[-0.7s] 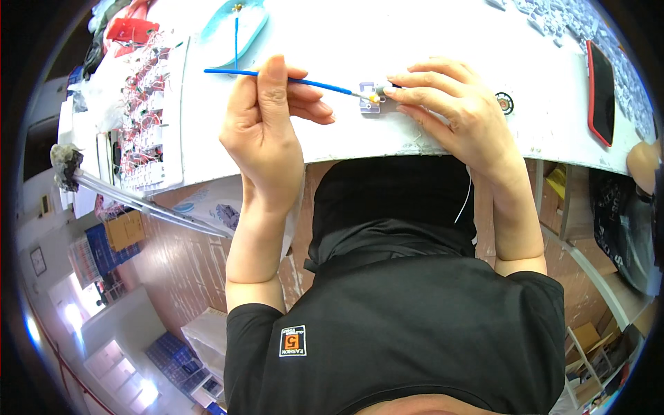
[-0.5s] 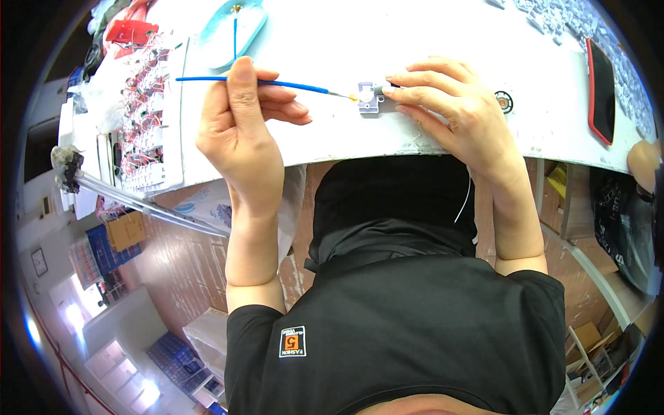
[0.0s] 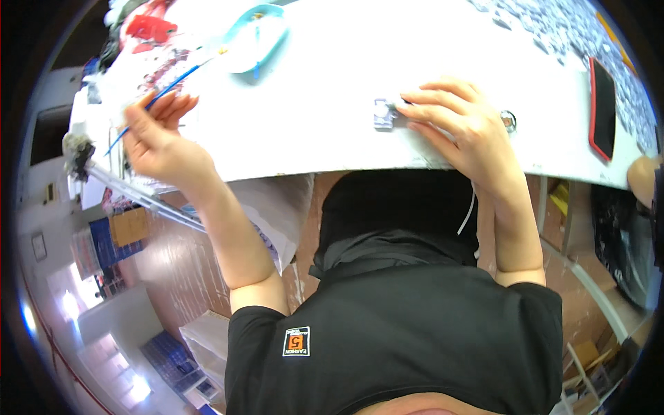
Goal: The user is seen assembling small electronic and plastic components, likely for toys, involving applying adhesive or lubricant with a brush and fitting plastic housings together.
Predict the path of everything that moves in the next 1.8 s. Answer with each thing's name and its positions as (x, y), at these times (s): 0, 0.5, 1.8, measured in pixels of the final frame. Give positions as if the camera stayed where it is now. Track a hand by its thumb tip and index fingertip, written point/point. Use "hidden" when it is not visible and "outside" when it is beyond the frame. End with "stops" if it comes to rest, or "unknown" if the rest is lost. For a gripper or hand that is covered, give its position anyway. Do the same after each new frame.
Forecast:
blue-handled paintbrush: (163, 92) (221, 83) (226, 76)
left hand: (137, 104)/(165, 90) (215, 87)/(230, 95) outside
right hand: (418, 122)/(411, 107) (427, 115)/(418, 100) (529, 133)/(540, 120)

